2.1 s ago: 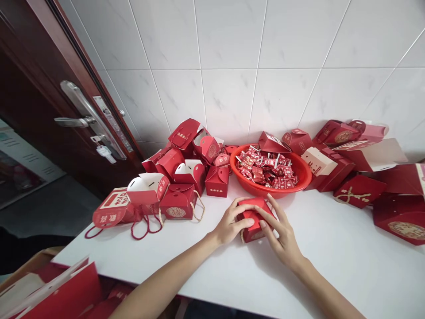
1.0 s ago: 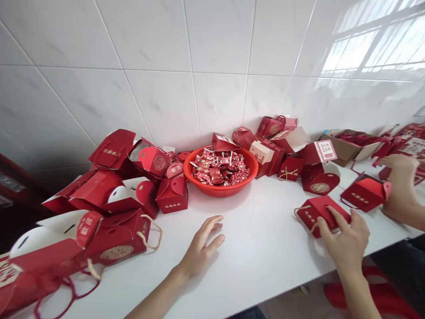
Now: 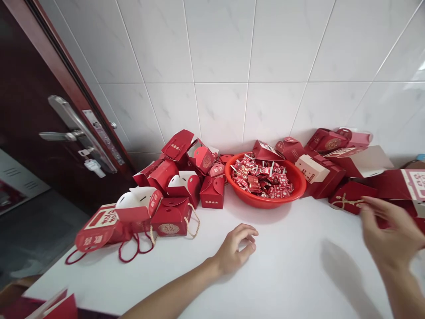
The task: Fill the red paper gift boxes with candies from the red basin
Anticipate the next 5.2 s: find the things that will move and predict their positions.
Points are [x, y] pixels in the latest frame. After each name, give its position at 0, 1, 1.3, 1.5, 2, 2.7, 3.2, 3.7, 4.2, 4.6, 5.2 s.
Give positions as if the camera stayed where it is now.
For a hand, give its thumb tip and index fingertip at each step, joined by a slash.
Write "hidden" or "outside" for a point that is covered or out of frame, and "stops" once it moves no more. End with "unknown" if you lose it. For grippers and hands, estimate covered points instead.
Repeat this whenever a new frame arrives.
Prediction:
red gift box with gold emblem and white lining: [202, 158] [202, 156] [206, 147] [204, 148] [229, 165] [252, 221] [244, 228] [250, 229] [248, 226] [245, 226] [246, 222]
left hand: [254, 246]/[260, 238] [200, 152]/[202, 151] [200, 139]/[199, 136] [196, 141]/[194, 139] [218, 157]/[213, 154] [258, 251]/[267, 234] [240, 216]/[247, 218] [241, 211]/[254, 200] [243, 201]/[247, 199] [241, 210]/[243, 203] [241, 207]/[243, 208]
right hand: [381, 206]/[379, 197] [244, 237]/[237, 243] [246, 239]/[237, 241] [246, 238]/[238, 241] [255, 217]/[251, 221] [265, 217]/[260, 208] [259, 222]/[260, 203] [267, 218]/[258, 202] [272, 215]/[270, 226] [270, 219]/[266, 215] [269, 225]/[253, 217]

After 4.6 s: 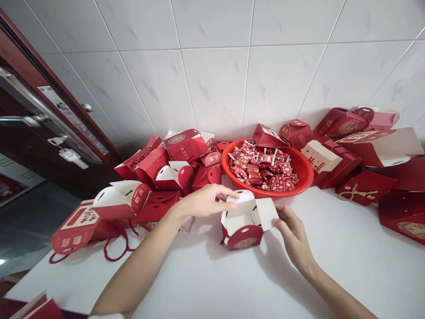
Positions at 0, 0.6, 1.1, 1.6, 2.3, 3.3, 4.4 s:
left hand: [239, 207]/[241, 198] [238, 205]/[241, 203] [228, 223]/[238, 199] [241, 218]/[243, 198] [235, 226]/[240, 199] [234, 218]/[237, 185] [241, 202]/[247, 193]
right hand: [272, 217]/[267, 212] [271, 224]/[253, 216] [260, 234]/[248, 233] [258, 237]/[248, 236] [259, 248]/[253, 240] [253, 234]/[250, 220] [257, 185]/[245, 172]

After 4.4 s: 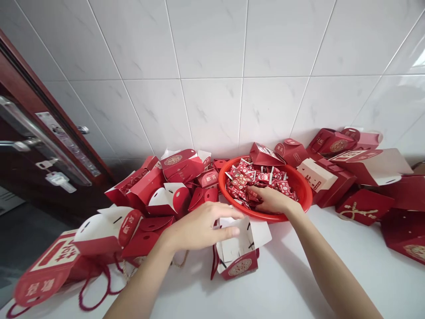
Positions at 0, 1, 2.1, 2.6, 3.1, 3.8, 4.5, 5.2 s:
bunch of red wrapped candies: hidden [245, 179] [237, 253] hidden hidden [248, 188] [239, 176] [238, 178]
left hand: [240, 232]/[247, 219] [248, 189]/[246, 179] [249, 212]/[248, 217] unknown
right hand: [256, 207]/[243, 192] [249, 185]/[254, 180] [275, 184]/[274, 179] [272, 188]/[270, 180] [274, 199]/[270, 187] [270, 191]/[269, 181] [261, 182]/[247, 161] [269, 210]/[266, 188]

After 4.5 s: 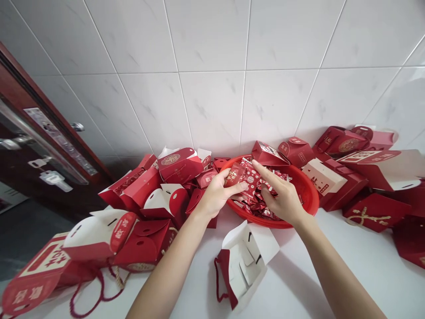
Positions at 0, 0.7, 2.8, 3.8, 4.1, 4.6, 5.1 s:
left hand: [252, 183]/[246, 174] [247, 185]/[240, 178] [251, 190]/[242, 181] stops
right hand: [264, 185]/[249, 162] [272, 213]/[269, 189] [271, 194]/[269, 194] [266, 188]/[258, 179] [279, 193]/[277, 191] [268, 207]/[260, 195] [268, 189]/[265, 182]

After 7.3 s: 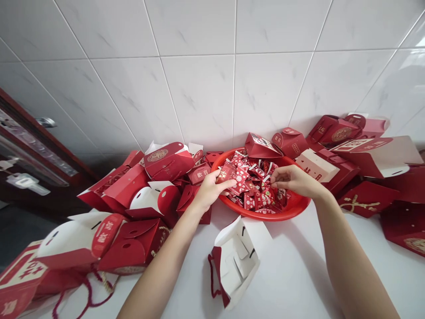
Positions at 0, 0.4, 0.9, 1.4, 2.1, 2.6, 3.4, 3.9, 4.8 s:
bunch of red wrapped candies: [232, 175] [232, 176] [233, 176] [233, 176] [233, 176] [230, 168] [234, 170] [232, 167] [230, 166]
left hand: [241, 182]/[233, 177] [240, 181]/[233, 177] [243, 184]/[234, 177] [242, 183]/[234, 177] [241, 182]/[233, 177] [237, 169]/[230, 166] [243, 173]/[233, 165] [238, 170]/[230, 163] [238, 171]/[229, 165]
right hand: [269, 186]/[273, 186] [269, 176]/[270, 175] [262, 182]/[261, 180] [262, 180]/[257, 181] [264, 175]/[267, 177] [261, 170]/[262, 175] [258, 170]/[260, 175] [257, 178]/[256, 176] [243, 193]/[245, 195]

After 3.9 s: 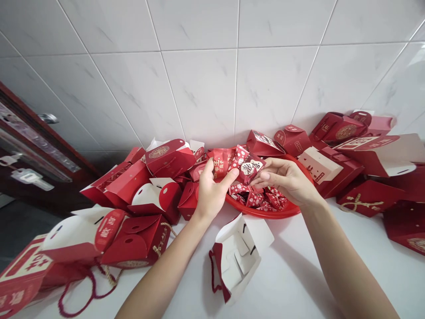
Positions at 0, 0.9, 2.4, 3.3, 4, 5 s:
bunch of red wrapped candies: [234, 164] [232, 163] [219, 155] [222, 157] [232, 163] [231, 163]
left hand: [239, 168]/[231, 160] [239, 168]/[230, 162] [226, 160]/[215, 154] [229, 162]/[217, 155] [238, 169]/[228, 160] [236, 168]/[226, 159]
right hand: [259, 175]/[258, 173] [245, 190]/[246, 192] [252, 179]/[242, 181] [271, 162]/[266, 158] [267, 165]/[264, 166] [279, 160]/[292, 173]

